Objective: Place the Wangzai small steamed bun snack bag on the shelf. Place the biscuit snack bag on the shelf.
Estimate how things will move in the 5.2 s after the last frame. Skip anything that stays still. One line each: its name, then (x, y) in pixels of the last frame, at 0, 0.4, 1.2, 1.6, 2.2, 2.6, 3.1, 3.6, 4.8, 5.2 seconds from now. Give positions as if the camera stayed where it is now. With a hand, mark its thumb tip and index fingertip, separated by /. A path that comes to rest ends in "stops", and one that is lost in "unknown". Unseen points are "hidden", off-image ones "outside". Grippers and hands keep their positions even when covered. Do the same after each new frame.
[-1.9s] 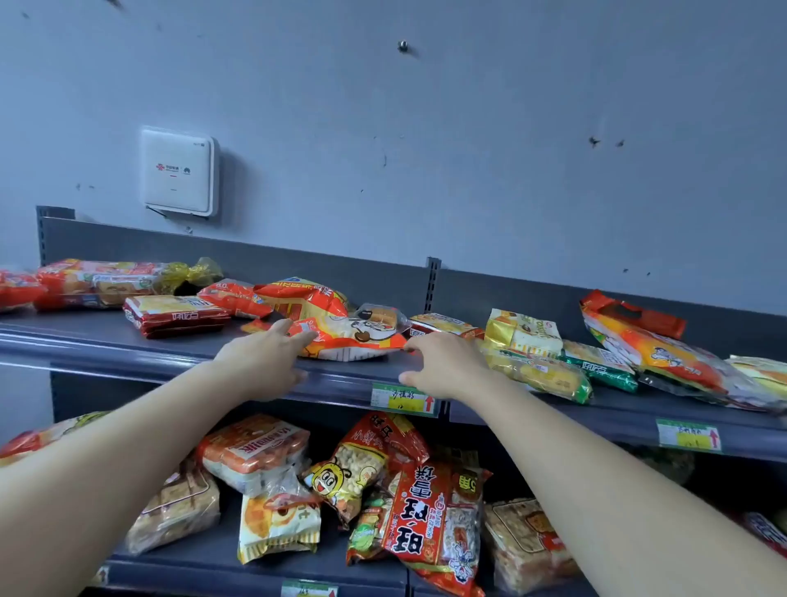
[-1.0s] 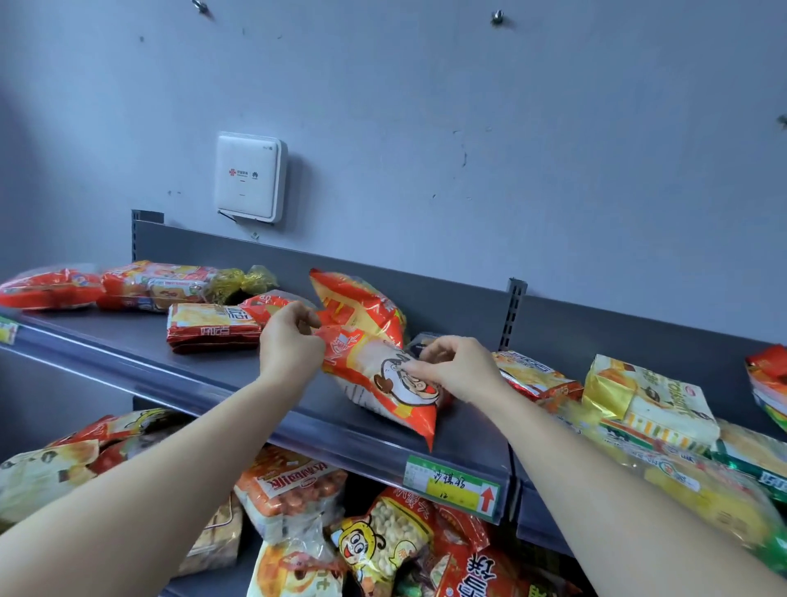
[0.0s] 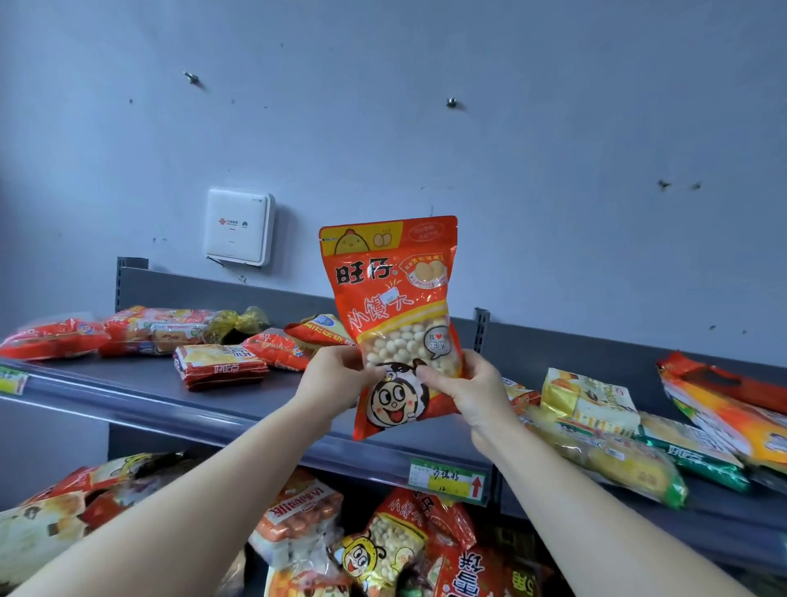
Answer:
red Wangzai small steamed bun bag: (393, 322) (454, 347) outside outside outside outside outside outside outside outside
left hand: (385, 363)/(383, 359) (427, 389)/(429, 386) outside outside outside outside outside outside outside outside
right hand: (414, 368)/(430, 356) (511, 393)/(497, 388) outside outside outside outside outside outside outside outside

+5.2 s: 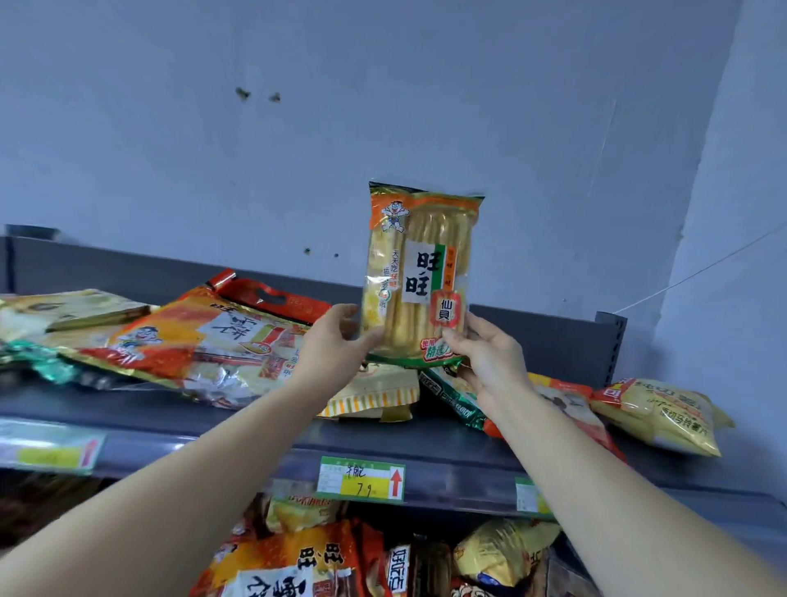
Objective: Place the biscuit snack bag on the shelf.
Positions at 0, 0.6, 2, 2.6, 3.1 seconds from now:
Want Want senbei biscuit pack with green and orange ends: (418, 277) (23, 275) outside outside outside
left hand: (382, 322)/(360, 305) outside outside outside outside
right hand: (440, 336)/(448, 312) (119, 334)/(115, 313) outside outside outside

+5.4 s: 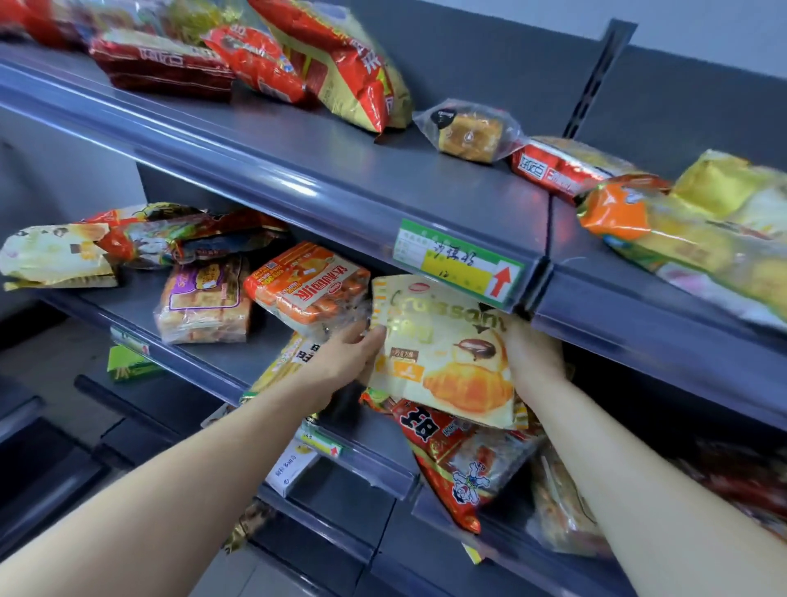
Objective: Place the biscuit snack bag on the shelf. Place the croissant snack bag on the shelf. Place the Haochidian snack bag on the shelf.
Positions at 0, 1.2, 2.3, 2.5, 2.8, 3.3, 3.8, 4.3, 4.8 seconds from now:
cream croissant snack bag: (445, 351) (560, 456) outside outside outside outside outside outside outside
left hand: (381, 323)/(386, 327) (505, 522)/(496, 578) unknown
right hand: (503, 319)/(493, 325) outside unknown

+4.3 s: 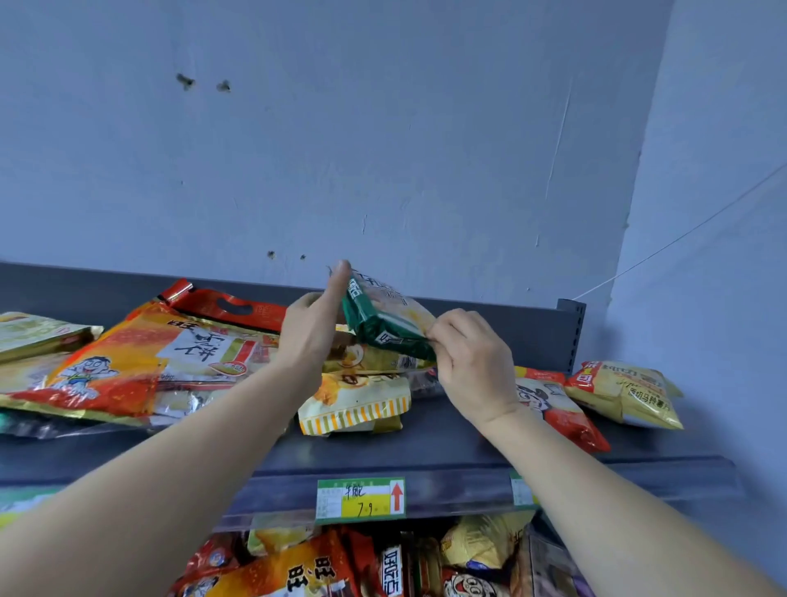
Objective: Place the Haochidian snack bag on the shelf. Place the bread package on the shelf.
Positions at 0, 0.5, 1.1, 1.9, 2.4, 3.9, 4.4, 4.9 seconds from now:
green Haochidian walnut biscuit pack: (387, 318) (345, 387) outside outside outside hidden hidden outside
left hand: (352, 258)/(347, 295) (291, 400)/(279, 365) outside outside outside outside outside unknown
right hand: (444, 334)/(435, 337) (422, 365)/(414, 358) (252, 551)/(257, 561) outside outside outside outside outside

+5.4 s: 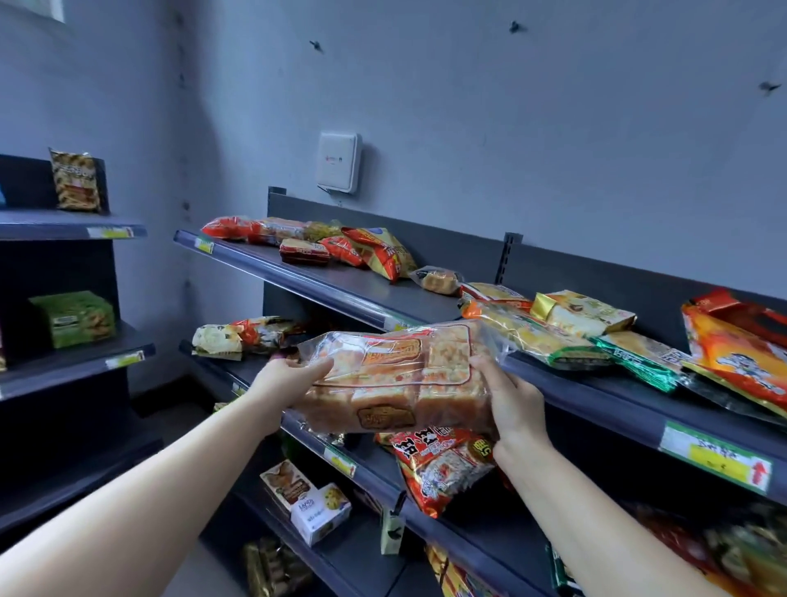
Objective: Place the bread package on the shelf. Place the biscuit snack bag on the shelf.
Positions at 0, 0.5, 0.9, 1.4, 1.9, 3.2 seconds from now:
clear bread package with orange label: (393, 379) (403, 309) (402, 284) (406, 285) (407, 281) (394, 286)
Want Want senbei biscuit pack with green and orange ends: (541, 337) (541, 337) (541, 337) (509, 333) (498, 282) (275, 337)
left hand: (332, 356)/(306, 370) (373, 297)/(344, 269) (373, 280)/(349, 257) (373, 274)/(368, 259) (389, 267)/(391, 242) (270, 345)/(282, 343)
right hand: (465, 358)/(464, 379) (463, 291)/(466, 312) (456, 261)/(457, 282) (475, 324)/(490, 313) (517, 273)/(514, 269) (308, 351)/(324, 358)

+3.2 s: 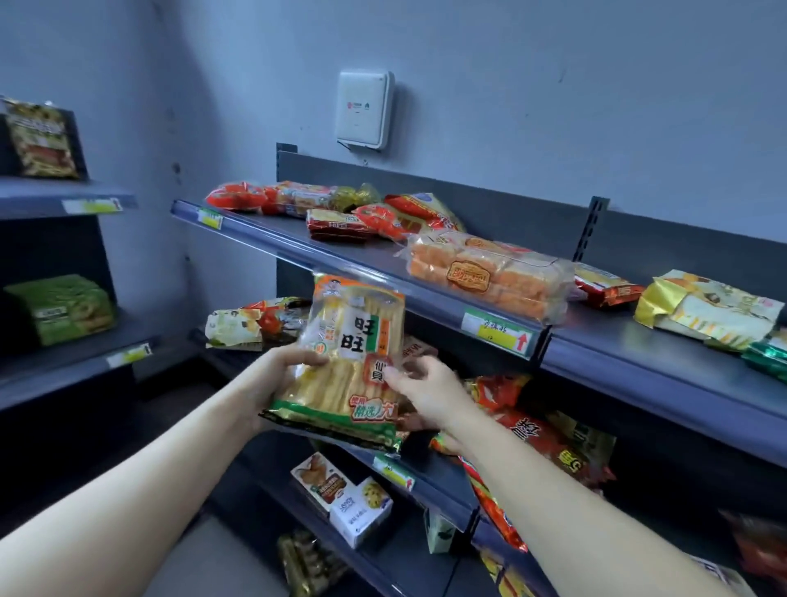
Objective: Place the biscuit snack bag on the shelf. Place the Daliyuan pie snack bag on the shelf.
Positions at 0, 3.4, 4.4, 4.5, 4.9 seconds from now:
orange Daliyuan pie bag: (418, 353) (457, 371) outside outside outside
left hand: (330, 363)/(341, 357) (423, 345)/(431, 330) outside outside outside
right hand: (379, 368)/(393, 371) (560, 355)/(569, 357) outside outside outside

